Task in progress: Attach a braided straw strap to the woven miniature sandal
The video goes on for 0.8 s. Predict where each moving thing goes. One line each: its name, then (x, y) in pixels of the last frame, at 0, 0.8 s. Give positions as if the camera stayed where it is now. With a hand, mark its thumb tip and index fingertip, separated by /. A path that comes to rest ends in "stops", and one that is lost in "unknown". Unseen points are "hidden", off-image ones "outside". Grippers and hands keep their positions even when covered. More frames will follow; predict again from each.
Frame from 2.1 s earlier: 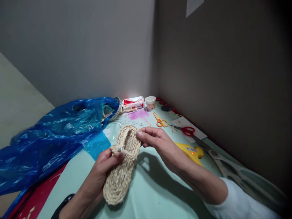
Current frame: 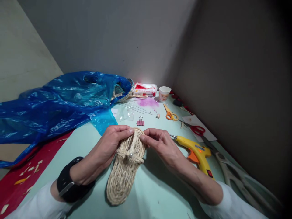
left hand: (140, 132)/(140, 134) (134, 129)/(137, 130)

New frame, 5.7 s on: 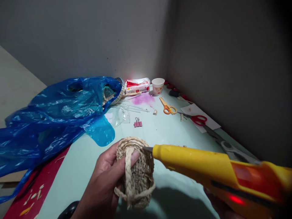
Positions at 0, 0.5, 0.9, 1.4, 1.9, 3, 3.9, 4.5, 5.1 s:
woven straw sandal with T-strap and pearl: (136, 173) (136, 175) (136, 176) (132, 181) (137, 189) (141, 173) (138, 185) stops
left hand: (142, 149)/(138, 140) (143, 153)/(137, 138) (142, 147)/(137, 145) (139, 146)/(138, 139) (147, 156)/(147, 147) (149, 157)/(146, 151) (150, 154)/(147, 158) (147, 158)/(146, 159) (147, 158)/(146, 159)

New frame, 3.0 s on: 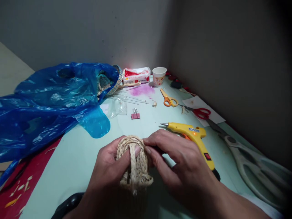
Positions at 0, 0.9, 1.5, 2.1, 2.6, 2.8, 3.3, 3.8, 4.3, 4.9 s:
woven straw sandal with T-strap and pearl: (134, 167) (130, 180) (129, 182) (129, 181) (129, 183) (129, 184) (135, 176) (145, 169) (141, 178) (137, 166)
left hand: (144, 150)/(141, 144) (145, 147)/(142, 151) (142, 152)/(140, 153) (142, 152)/(141, 152) (143, 150)/(139, 152) (144, 149)/(140, 151) (144, 145)/(144, 135) (134, 133)/(139, 131) (135, 135)/(137, 141) (130, 161)/(140, 147)
right hand: (147, 147)/(143, 156) (150, 147)/(141, 150) (150, 148)/(140, 148) (150, 148)/(141, 149) (150, 148)/(140, 150) (150, 148)/(140, 151) (147, 136)/(138, 137) (146, 134)/(145, 138) (143, 142)/(144, 146) (144, 132)/(147, 140)

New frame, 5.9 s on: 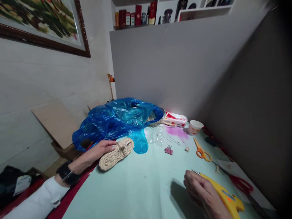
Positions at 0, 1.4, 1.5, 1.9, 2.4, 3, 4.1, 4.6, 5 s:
woven straw sandal with T-strap and pearl: (116, 154) (118, 162) (116, 160) (113, 160) (101, 141) (138, 148) (132, 136) (130, 115) (129, 110)
left hand: (118, 148)/(122, 145) (107, 164)/(114, 150) (108, 167)/(113, 153) (110, 160)/(112, 158) (102, 159)/(104, 141) (146, 159)/(142, 145) (138, 138)/(134, 133) (134, 117)/(131, 115) (130, 110)/(130, 109)
right hand: (185, 173)/(194, 190) (140, 205)/(138, 178) (141, 211)/(138, 183) outside/(131, 188) outside (152, 170)/(152, 177) (157, 142)/(154, 146) (146, 117)/(146, 114) (153, 116)/(153, 115)

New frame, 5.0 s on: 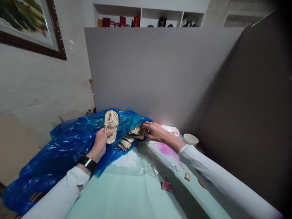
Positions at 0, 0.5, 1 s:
woven straw sandal with T-strap and pearl: (111, 127) (110, 130) outside
woven straw sandal with two cross straps: (138, 131) (141, 158) outside
left hand: (112, 126)/(113, 125) (113, 130)/(113, 129) outside
right hand: (142, 134)/(141, 131) (150, 150)/(146, 149) outside

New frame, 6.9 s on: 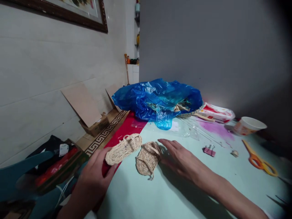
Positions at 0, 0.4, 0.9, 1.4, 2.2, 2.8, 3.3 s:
woven straw sandal with T-strap and pearl: (124, 149) (120, 136) (124, 130) (145, 124) (169, 117) (172, 119) (165, 123)
left hand: (114, 161)/(112, 149) (110, 137)/(108, 129) (108, 130)/(108, 122) (115, 157)/(123, 145) (125, 144)/(134, 134) (136, 137)/(141, 129) (129, 130)/(132, 124)
right hand: (164, 157)/(158, 142) (149, 136)/(146, 130) (142, 126)/(139, 125) (161, 119)/(158, 116) (187, 117)/(189, 114) (190, 120)/(191, 117) (183, 121)/(181, 120)

